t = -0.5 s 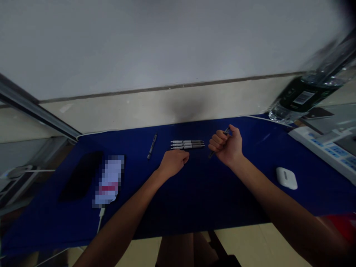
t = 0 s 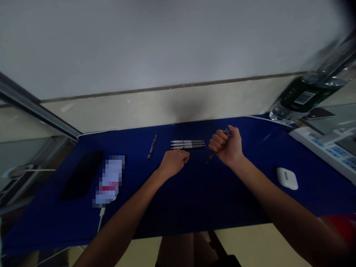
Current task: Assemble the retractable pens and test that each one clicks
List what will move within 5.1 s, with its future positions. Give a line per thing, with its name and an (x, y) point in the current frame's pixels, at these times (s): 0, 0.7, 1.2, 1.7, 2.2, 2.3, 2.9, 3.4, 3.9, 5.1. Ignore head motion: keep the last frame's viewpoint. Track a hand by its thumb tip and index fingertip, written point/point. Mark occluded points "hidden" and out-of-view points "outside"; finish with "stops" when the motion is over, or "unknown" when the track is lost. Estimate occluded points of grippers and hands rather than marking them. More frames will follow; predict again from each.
dark retractable pen: (219, 144) (217, 146) (217, 145) (217, 146) (217, 146) (217, 146) (219, 143) (219, 144) (220, 134) (193, 145)
left hand: (181, 159)/(184, 164) (181, 159)/(184, 163) (181, 159)/(185, 164) (181, 159)/(185, 164) (181, 158)/(185, 164) (181, 159)/(185, 163) (180, 158)/(185, 164) (181, 159)/(185, 164) (181, 157)/(186, 161) (188, 149)/(188, 145)
right hand: (227, 126)/(229, 139) (224, 127)/(227, 141) (225, 127)/(228, 141) (224, 127)/(228, 141) (225, 126)/(228, 140) (225, 127)/(228, 140) (227, 125)/(229, 139) (228, 125)/(231, 139) (223, 124)/(216, 129) (199, 145)/(197, 142)

